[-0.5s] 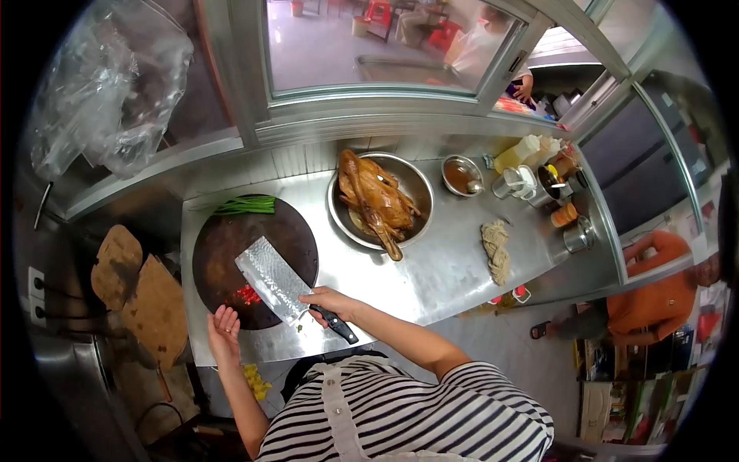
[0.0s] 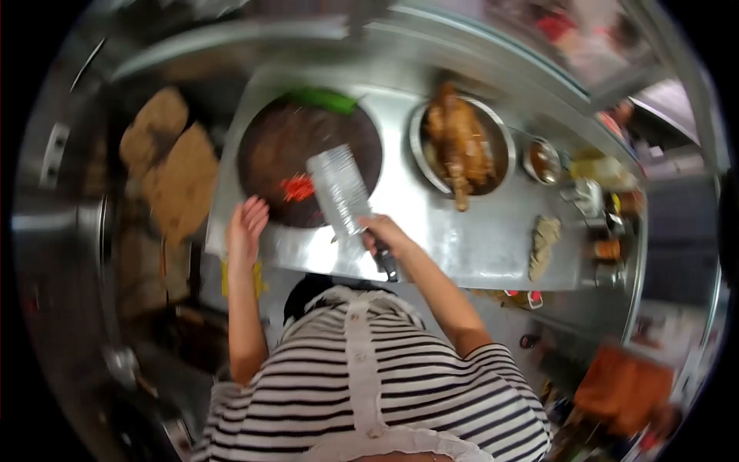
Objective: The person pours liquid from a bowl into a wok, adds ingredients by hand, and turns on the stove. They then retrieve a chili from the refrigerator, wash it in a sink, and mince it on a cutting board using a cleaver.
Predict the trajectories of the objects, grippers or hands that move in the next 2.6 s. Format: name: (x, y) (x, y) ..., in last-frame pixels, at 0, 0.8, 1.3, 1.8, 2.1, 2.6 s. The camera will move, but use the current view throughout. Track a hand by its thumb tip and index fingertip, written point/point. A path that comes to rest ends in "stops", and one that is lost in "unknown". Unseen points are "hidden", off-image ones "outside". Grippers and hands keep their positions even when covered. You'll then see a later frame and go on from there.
steel cleaver with black handle: (344, 199) (385, 199) (349, 196) (362, 202) (332, 203) (322, 206)
left hand: (237, 204)/(255, 198) (251, 193)/(251, 185) (268, 183)/(265, 174) (267, 189)/(265, 181) (284, 186)/(268, 173) (305, 193)/(290, 175)
right hand: (360, 217)/(370, 236) (396, 219)/(398, 228) (363, 215)/(365, 223) (375, 220)/(374, 229) (346, 221)/(348, 232) (336, 223)/(338, 232)

